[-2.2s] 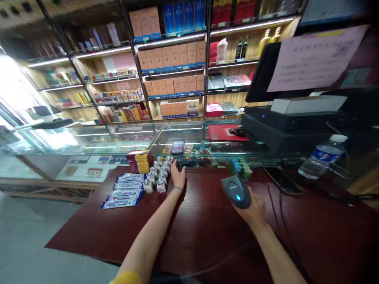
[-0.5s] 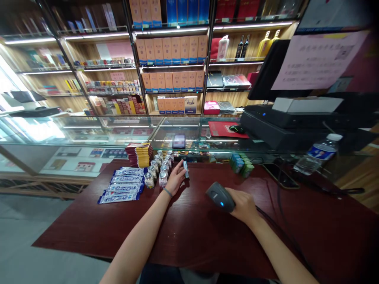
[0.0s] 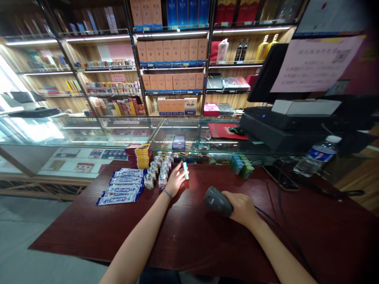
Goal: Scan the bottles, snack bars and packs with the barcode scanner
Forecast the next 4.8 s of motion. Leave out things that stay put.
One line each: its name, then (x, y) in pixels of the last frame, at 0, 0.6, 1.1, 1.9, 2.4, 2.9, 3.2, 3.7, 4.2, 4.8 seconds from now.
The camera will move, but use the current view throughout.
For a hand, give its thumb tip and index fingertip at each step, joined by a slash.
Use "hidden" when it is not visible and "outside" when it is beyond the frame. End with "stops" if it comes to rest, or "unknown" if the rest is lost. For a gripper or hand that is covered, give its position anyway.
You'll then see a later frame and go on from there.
gray barcode scanner: (218, 202) (235, 188) (271, 184) (285, 188) (285, 187) (281, 186) (272, 184) (243, 190) (239, 190) (235, 191)
small blue gum pack: (186, 170) (187, 170) (222, 178) (237, 171) (238, 172) (242, 170) stops
left hand: (186, 170)/(183, 162) (190, 173)/(186, 167) (223, 184)/(218, 180) (239, 176)/(235, 172) (238, 178)/(234, 173) (241, 179)/(229, 160) (224, 177)/(224, 168) (163, 174)/(163, 172) (165, 181)/(165, 170) (172, 188)/(173, 176)
right hand: (226, 203)/(222, 196) (241, 193)/(239, 183) (264, 187)/(275, 181) (272, 187)/(289, 186) (271, 187)/(289, 185) (269, 187)/(285, 185) (261, 186)/(271, 185) (238, 193)/(243, 195) (236, 194)/(239, 190) (234, 194)/(236, 192)

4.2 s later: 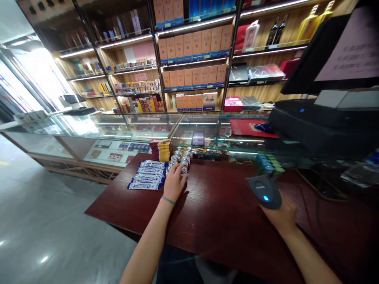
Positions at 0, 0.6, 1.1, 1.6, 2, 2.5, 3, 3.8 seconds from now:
gray barcode scanner: (264, 192) (259, 191) (263, 192) (245, 209) (243, 211) (245, 206) (281, 188) (314, 192)
small pink candy bottle: (184, 171) (188, 176) (195, 176) (190, 173) (190, 173) (190, 172) (221, 171) (251, 160)
left hand: (185, 174)/(186, 165) (191, 182)/(193, 171) (198, 182)/(192, 166) (188, 173)/(189, 163) (189, 172)/(188, 162) (187, 170)/(189, 164) (225, 174)/(218, 166) (254, 165)/(250, 160)
right hand: (260, 195)/(265, 191) (258, 195)/(260, 193) (260, 196)/(263, 191) (250, 206)/(243, 194) (249, 209)/(241, 200) (252, 206)/(244, 196) (277, 191)/(285, 184) (302, 189)/(314, 186)

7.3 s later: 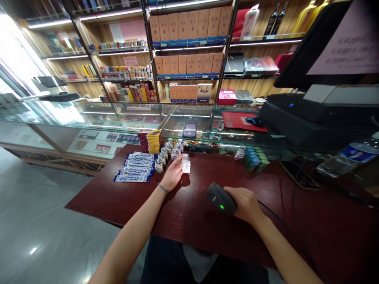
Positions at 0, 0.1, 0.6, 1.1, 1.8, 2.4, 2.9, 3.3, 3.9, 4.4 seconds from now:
gray barcode scanner: (220, 199) (221, 198) (242, 186) (275, 181) (280, 186) (280, 183) (265, 183) (247, 186) (232, 186) (222, 193)
small pink candy bottle: (186, 163) (186, 164) (194, 165) (232, 160) (242, 157) stops
small pink candy bottle: (175, 154) (175, 154) (175, 154) (175, 154) (175, 154) (175, 154) (175, 154) (174, 156) (178, 155) (189, 163)
left hand: (184, 164)/(183, 155) (183, 164)/(183, 155) (196, 166)/(191, 160) (234, 166)/(229, 158) (242, 162)/(238, 156) (237, 169)/(230, 157) (192, 157)/(185, 150) (179, 158)/(173, 149) (180, 161)/(178, 151) (187, 163)/(185, 156)
right hand: (228, 198)/(222, 190) (228, 198)/(222, 188) (246, 187)/(245, 178) (266, 181)/(282, 175) (261, 184)/(275, 173) (268, 182)/(286, 177) (255, 183)/(266, 179) (246, 186)/(250, 178) (236, 187)/(234, 180) (230, 192)/(225, 184)

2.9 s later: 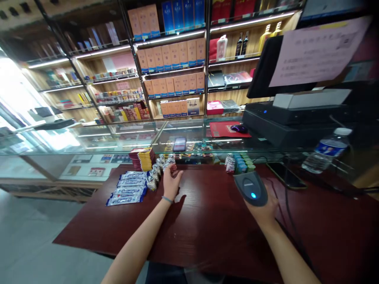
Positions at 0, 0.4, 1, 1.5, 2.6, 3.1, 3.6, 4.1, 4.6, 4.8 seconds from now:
gray barcode scanner: (251, 189) (236, 193) (222, 195) (213, 204) (231, 193) (267, 185) (272, 185) (268, 185) (243, 187) (237, 190)
small pink candy bottle: (166, 167) (166, 171) (170, 170) (180, 177) (187, 181) (225, 174) (232, 170) stops
left hand: (182, 171)/(175, 164) (170, 173)/(164, 165) (173, 176)/(169, 166) (178, 177)/(177, 170) (193, 186)/(188, 178) (229, 181)/(223, 174) (235, 176)/(229, 168) (238, 181)/(226, 162) (177, 167)/(170, 159) (174, 168)/(167, 158)
right hand: (243, 189)/(251, 185) (235, 194)/(236, 185) (226, 196)/(223, 189) (220, 203)/(214, 194) (234, 194)/(232, 183) (259, 186)/(270, 180) (259, 186)/(276, 181) (259, 187)/(272, 180) (239, 189)/(245, 185) (235, 192)/(238, 186)

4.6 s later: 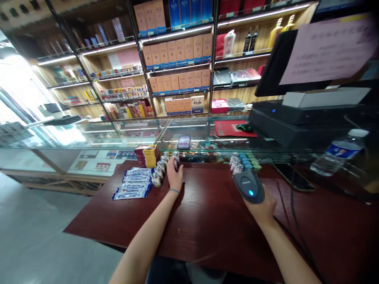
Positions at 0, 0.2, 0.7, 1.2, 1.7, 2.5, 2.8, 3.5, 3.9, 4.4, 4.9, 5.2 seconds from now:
gray barcode scanner: (249, 187) (242, 189) (238, 189) (222, 197) (218, 202) (264, 182) (282, 184) (295, 186) (290, 186) (240, 192) (229, 193) (230, 193)
small pink candy bottle: (176, 163) (174, 162) (175, 162) (186, 169) (186, 171) (217, 177) (237, 176) (241, 176) stops
left hand: (181, 165)/(175, 157) (178, 165)/(171, 155) (178, 166)/(175, 158) (185, 168)/(187, 164) (187, 169)/(188, 166) (222, 184)/(214, 177) (240, 183)/(232, 177) (245, 183)/(235, 172) (212, 171)/(205, 161) (181, 163)/(173, 153) (181, 161)/(175, 153) (181, 161)/(175, 156)
right hand: (244, 189)/(251, 185) (239, 191)/(243, 185) (237, 192)/(239, 184) (231, 198)/(225, 189) (228, 203)/(222, 196) (259, 186)/(269, 180) (271, 186)/(286, 182) (279, 186)/(296, 184) (270, 186)/(287, 187) (238, 192)/(239, 186) (233, 193)/(230, 184) (235, 193)/(231, 185)

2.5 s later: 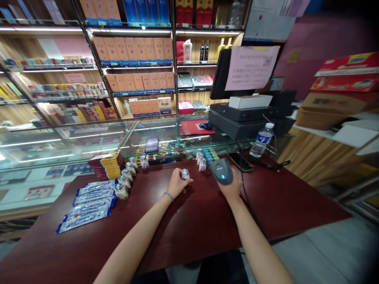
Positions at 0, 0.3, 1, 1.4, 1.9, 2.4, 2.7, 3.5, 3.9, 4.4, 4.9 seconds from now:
gray barcode scanner: (221, 171) (233, 170) (241, 170) (238, 170) (204, 183) (196, 187) (197, 186) (188, 197) (192, 193) (222, 170) (232, 168)
small pink candy bottle: (185, 174) (202, 170) stops
small pink candy bottle: (144, 163) (144, 163) (144, 163) (144, 163) (144, 164) (146, 161) (147, 163) (154, 172) (155, 171) (180, 171) (208, 177)
left hand: (191, 180)/(184, 175) (206, 175)/(199, 172) (210, 174)/(201, 167) (181, 170)/(174, 161) (150, 167)/(140, 159) (151, 165)/(144, 158) (151, 165)/(144, 161) (153, 170)/(156, 168) (153, 170)/(155, 168) (181, 173)/(175, 171) (209, 183)/(205, 178)
right hand: (218, 175)/(225, 168) (226, 173)/(236, 167) (231, 172)/(241, 168) (226, 173)/(236, 171) (203, 184)/(203, 178) (199, 186)/(195, 179) (201, 186)/(197, 180) (195, 196)/(190, 189) (198, 192)/(193, 183) (219, 173)/(225, 167) (227, 172)/(234, 168)

